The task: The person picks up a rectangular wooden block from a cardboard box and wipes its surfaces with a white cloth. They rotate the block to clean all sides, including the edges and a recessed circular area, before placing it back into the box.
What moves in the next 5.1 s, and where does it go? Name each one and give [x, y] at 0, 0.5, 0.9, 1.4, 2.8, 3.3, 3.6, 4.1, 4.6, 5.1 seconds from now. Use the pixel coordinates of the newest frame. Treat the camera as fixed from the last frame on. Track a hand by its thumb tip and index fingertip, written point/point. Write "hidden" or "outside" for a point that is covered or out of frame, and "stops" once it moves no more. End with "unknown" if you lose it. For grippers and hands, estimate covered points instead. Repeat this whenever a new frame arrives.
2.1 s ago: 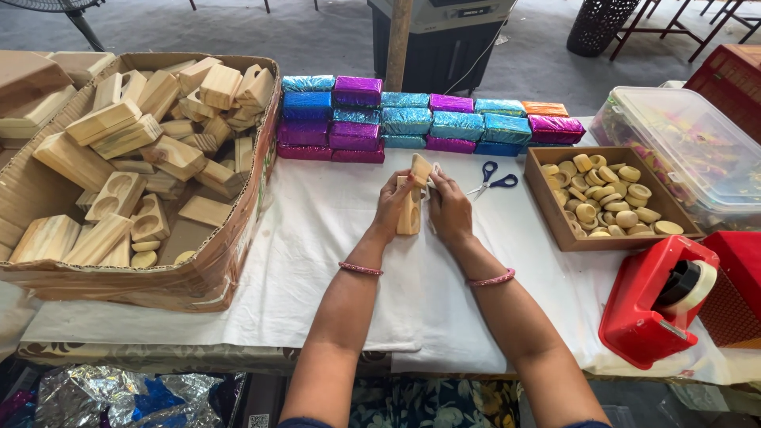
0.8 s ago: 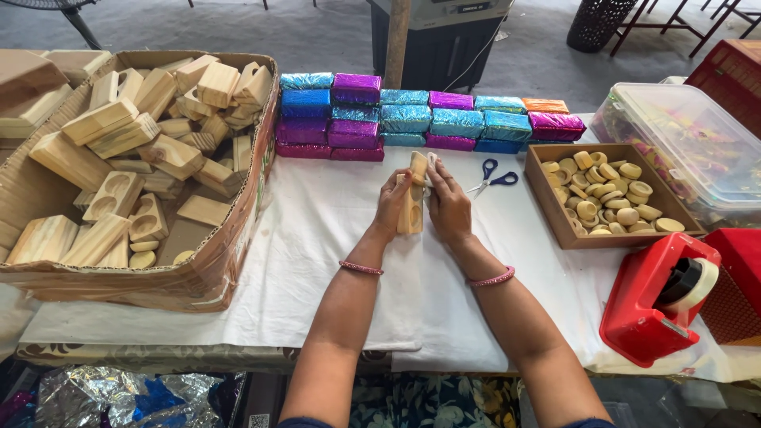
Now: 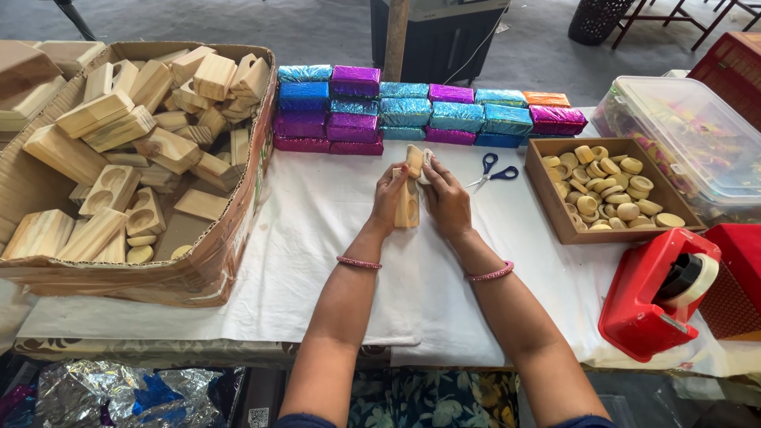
wooden block with swivel lid and two round recesses: [409, 195] [408, 195] [409, 195] [408, 194] [410, 197] [410, 195] [407, 194] [405, 191] [408, 191] [400, 164]
small white wiping cloth: [426, 163] [425, 164] [425, 163] [427, 162] [420, 166] [427, 166] [428, 165] [417, 169] [416, 181] [394, 176]
left hand: [404, 166]/[412, 166] [404, 166]/[410, 167] [405, 166]/[413, 167] [405, 165]/[413, 164] [405, 166]/[412, 166] [410, 170]/[414, 168] [408, 169]/[411, 164] [393, 163]/[405, 158] [403, 167]/[414, 166] [385, 163]/[408, 162]
right hand: [423, 182]/[424, 162] [423, 182]/[424, 162] [423, 182]/[425, 163] [424, 181]/[426, 162] [426, 186]/[418, 165] [431, 185]/[426, 164] [431, 184]/[427, 163] [428, 190]/[416, 169] [426, 190]/[415, 172] [400, 201]/[393, 181]

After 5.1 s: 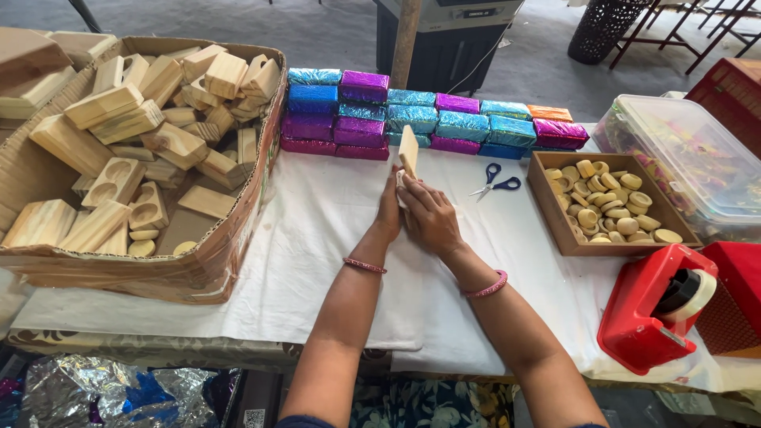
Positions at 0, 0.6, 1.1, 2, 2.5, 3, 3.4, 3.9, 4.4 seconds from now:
wooden block with swivel lid and two round recesses: [405, 170] [397, 173] [397, 172] [386, 186] stops
small white wiping cloth: [402, 182] [408, 198] [402, 193] [400, 210] [411, 204] [401, 208] [401, 208] [408, 202] [407, 209]
left hand: [391, 169]/[414, 169] [378, 166]/[400, 158] [398, 168]/[397, 155] [354, 170]/[382, 165] [366, 166]/[381, 159] [370, 169]/[384, 165] stops
right hand: [407, 206]/[401, 187] [407, 217]/[402, 207] [409, 216]/[404, 202] [400, 228]/[399, 223] [408, 221]/[406, 217] [402, 229]/[399, 223] [405, 229]/[402, 221] [408, 225]/[405, 219] [412, 224]/[410, 217]

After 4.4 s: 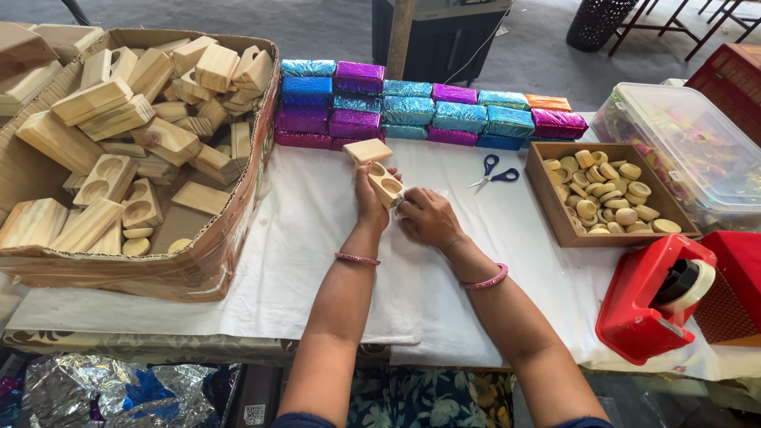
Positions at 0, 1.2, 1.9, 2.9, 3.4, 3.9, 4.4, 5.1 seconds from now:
wooden block with swivel lid and two round recesses: [382, 177] [406, 189] [407, 180] [403, 177] [398, 176] stops
small white wiping cloth: [401, 202] [416, 179] [412, 193] [417, 224] [418, 216] [412, 214] [401, 213] [398, 206]
left hand: [366, 164]/[379, 160] [401, 163]/[415, 163] [410, 171]/[413, 152] [404, 167]/[407, 155] [384, 158]/[396, 148] [383, 160]/[397, 151] [374, 157]/[395, 156] [373, 156]/[395, 159]
right hand: [406, 217]/[404, 210] [422, 195]/[413, 181] [421, 197]/[407, 186] [415, 198]/[408, 184] [421, 198]/[415, 190] [407, 201]/[399, 199] [405, 208]/[396, 201] [403, 210]/[395, 202]

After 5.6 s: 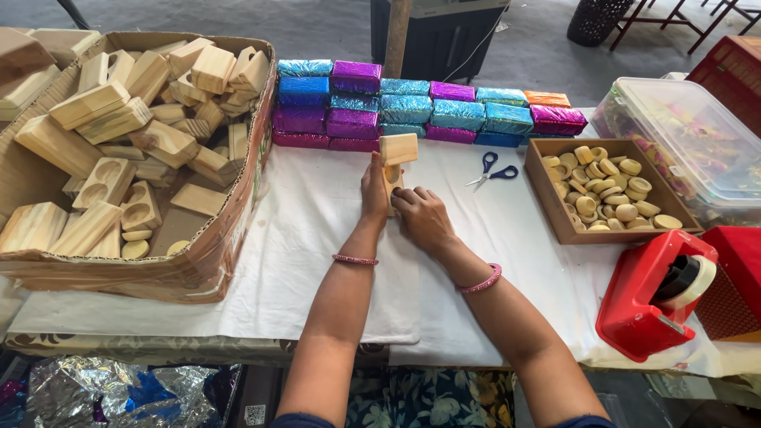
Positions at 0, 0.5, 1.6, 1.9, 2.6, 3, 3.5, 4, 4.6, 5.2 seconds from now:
wooden block with swivel lid and two round recesses: [394, 175] [394, 175] [410, 193] [409, 191] [408, 198] stops
small white wiping cloth: [397, 207] [395, 209] [431, 173] [425, 172] [424, 171] [426, 168] [430, 170] [420, 170] [425, 172] [432, 163]
left hand: [372, 155]/[393, 160] [374, 156]/[394, 158] [388, 161]/[419, 170] [395, 162]/[416, 160] [403, 164]/[419, 165] [404, 165]/[421, 165] [396, 161]/[416, 163] [404, 166]/[420, 164] stops
right hand: [401, 212]/[393, 202] [399, 210]/[396, 205] [437, 178]/[434, 162] [431, 184]/[427, 156] [428, 187]/[425, 163] [428, 186]/[426, 157] [426, 186]/[434, 159] [432, 192]/[422, 159] [432, 190]/[429, 158] [434, 187]/[434, 155]

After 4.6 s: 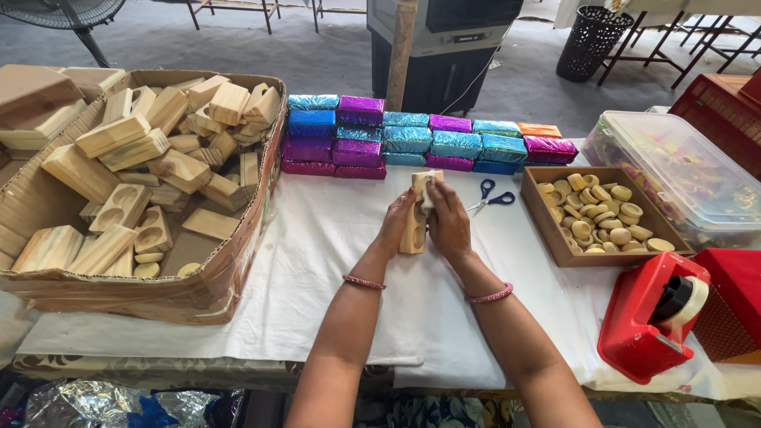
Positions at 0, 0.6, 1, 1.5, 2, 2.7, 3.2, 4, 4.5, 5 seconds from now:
wooden block with swivel lid and two round recesses: [414, 219] [415, 219] [414, 217] [410, 210] [410, 211] [400, 202] [412, 217] [404, 211] [412, 217] [391, 193]
small white wiping cloth: [427, 194] [443, 184] [441, 197] [422, 225] [431, 224] [421, 224] [435, 199] [432, 195] [423, 193] [397, 210]
left hand: [411, 189]/[425, 191] [408, 190]/[423, 192] [410, 189]/[423, 190] [415, 196]/[416, 186] [408, 191]/[416, 184] [392, 185]/[396, 174] [404, 190]/[416, 192] [388, 185]/[387, 185] [398, 186]/[407, 178] [371, 182]/[385, 176]
right hand: [434, 211]/[430, 181] [436, 208]/[435, 178] [443, 212]/[436, 186] [420, 220]/[415, 207] [418, 222]/[416, 203] [410, 231]/[405, 220] [429, 211]/[425, 185] [435, 209]/[423, 188] [428, 211]/[422, 185] [399, 238]/[393, 219]

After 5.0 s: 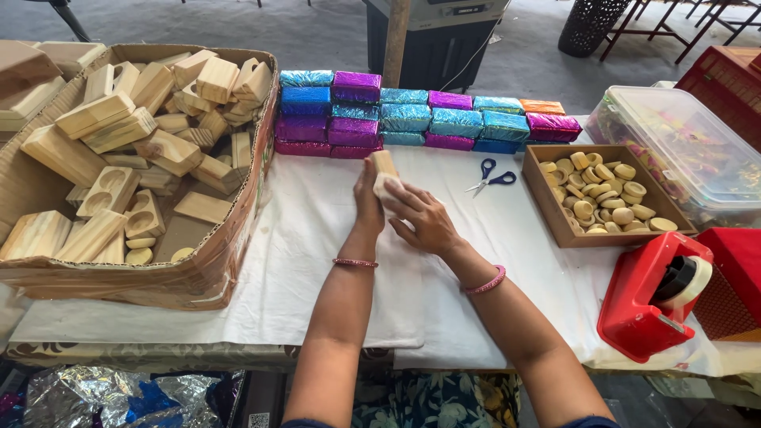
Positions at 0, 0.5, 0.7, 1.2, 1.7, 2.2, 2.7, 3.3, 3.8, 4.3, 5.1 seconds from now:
wooden block with swivel lid and two round recesses: [384, 174] [419, 219] [416, 206] [387, 179] [405, 174] [387, 168] [401, 173] [412, 179] [422, 201] [405, 186] [396, 183]
small white wiping cloth: [388, 187] [441, 183] [439, 178] [415, 177] [436, 170] [398, 186] [425, 203] stops
small round wooden cups: hidden hidden hidden hidden hidden hidden hidden hidden hidden [583, 161] [606, 168]
left hand: [363, 162]/[378, 156] [431, 191]/[421, 171] [426, 185]/[422, 169] [367, 169]/[361, 165] [393, 170]/[387, 165] [390, 170]/[378, 151] [388, 167]/[367, 169] [400, 174]/[406, 162] [407, 177]/[429, 185] [403, 175]/[410, 171] [398, 173]/[393, 162]
right hand: [392, 219]/[386, 199] [438, 174]/[443, 184] [436, 178]/[440, 179] [411, 194]/[413, 175] [424, 184]/[437, 162] [419, 202]/[403, 188] [407, 200]/[432, 160] [411, 188]/[420, 168] [457, 174]/[453, 158] [574, 162]/[586, 148] [600, 170]/[615, 165]

